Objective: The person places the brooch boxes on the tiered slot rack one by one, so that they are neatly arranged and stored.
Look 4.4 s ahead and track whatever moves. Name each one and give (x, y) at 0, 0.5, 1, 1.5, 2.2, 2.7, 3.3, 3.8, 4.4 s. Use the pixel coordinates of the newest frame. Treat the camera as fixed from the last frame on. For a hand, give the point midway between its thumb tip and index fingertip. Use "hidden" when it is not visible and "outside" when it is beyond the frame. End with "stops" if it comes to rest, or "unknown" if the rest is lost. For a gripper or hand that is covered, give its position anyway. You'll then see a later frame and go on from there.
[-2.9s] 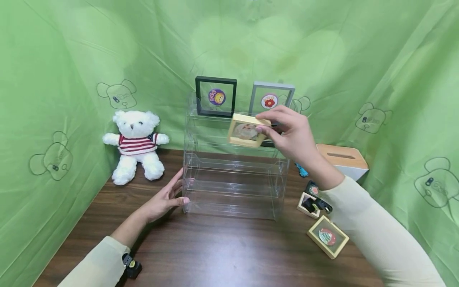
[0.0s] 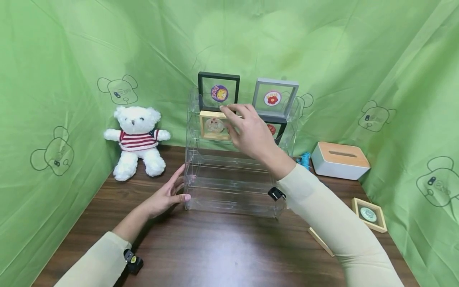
wooden frame box with pale green brooch: (369, 214) (369, 214) (369, 214) (369, 214) (369, 214) (369, 214) (359, 216) (356, 212) (351, 202)
right hand: (221, 115) (265, 112) (317, 134) (344, 161) (359, 195) (369, 205) (365, 208) (363, 205) (362, 195)

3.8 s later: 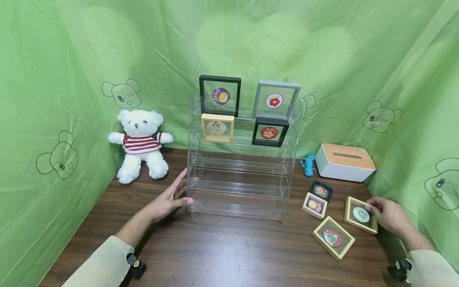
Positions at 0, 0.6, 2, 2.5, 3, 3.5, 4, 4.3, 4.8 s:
wooden frame box with pale green brooch: (361, 215) (355, 205) (289, 152) (270, 151) (266, 159) stops
right hand: (369, 207) (368, 197) (303, 144) (281, 145) (275, 151) (275, 152) (295, 156) (306, 168) (317, 194)

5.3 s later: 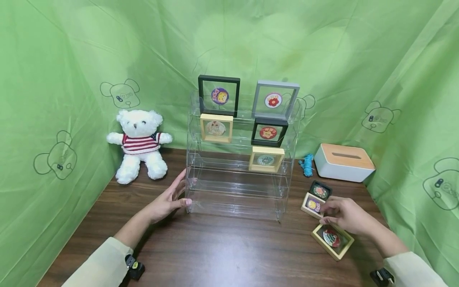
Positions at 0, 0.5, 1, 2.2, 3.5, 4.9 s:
wooden frame box with red and green brooch: (333, 238) (333, 238) (332, 237) (316, 207) (224, 154) (213, 155)
right hand: (321, 219) (327, 224) (325, 226) (324, 196) (230, 146) (222, 149)

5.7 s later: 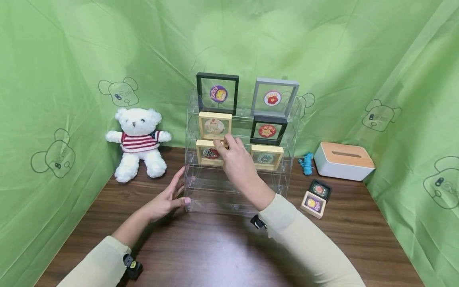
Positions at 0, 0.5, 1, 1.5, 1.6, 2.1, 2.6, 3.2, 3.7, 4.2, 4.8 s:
small black box with orange brooch: (320, 190) (320, 190) (320, 190) (320, 190) (320, 190) (320, 190) (320, 190) (319, 190) (320, 190) (325, 185) (321, 168)
right hand: (220, 147) (217, 147) (230, 143) (275, 140) (286, 140) (321, 158) (328, 182) (327, 190) (330, 190) (334, 183) (334, 165)

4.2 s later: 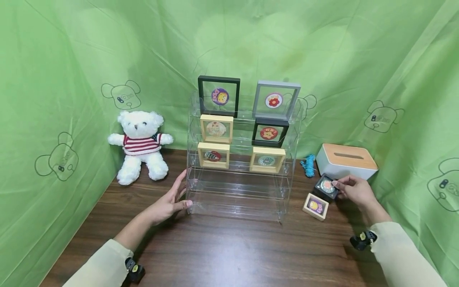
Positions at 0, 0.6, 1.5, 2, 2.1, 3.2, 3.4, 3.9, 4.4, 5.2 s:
small black box with orange brooch: (327, 187) (324, 170) (278, 177) (265, 182) (264, 183) (260, 186) stops
right hand: (337, 185) (336, 166) (289, 176) (271, 180) (271, 180) (267, 183) (268, 180) (294, 183) (320, 194) (324, 204)

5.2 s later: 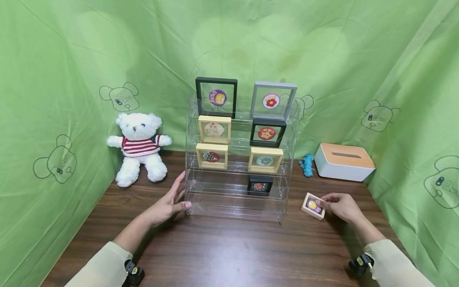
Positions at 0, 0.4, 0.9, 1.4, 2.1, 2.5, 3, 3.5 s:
small wooden box with purple brooch: (313, 206) (315, 207) (318, 204) (318, 196) (315, 181) (278, 180) (229, 180) (212, 186)
right hand: (322, 203) (323, 203) (326, 201) (326, 189) (324, 174) (290, 172) (238, 174) (218, 179)

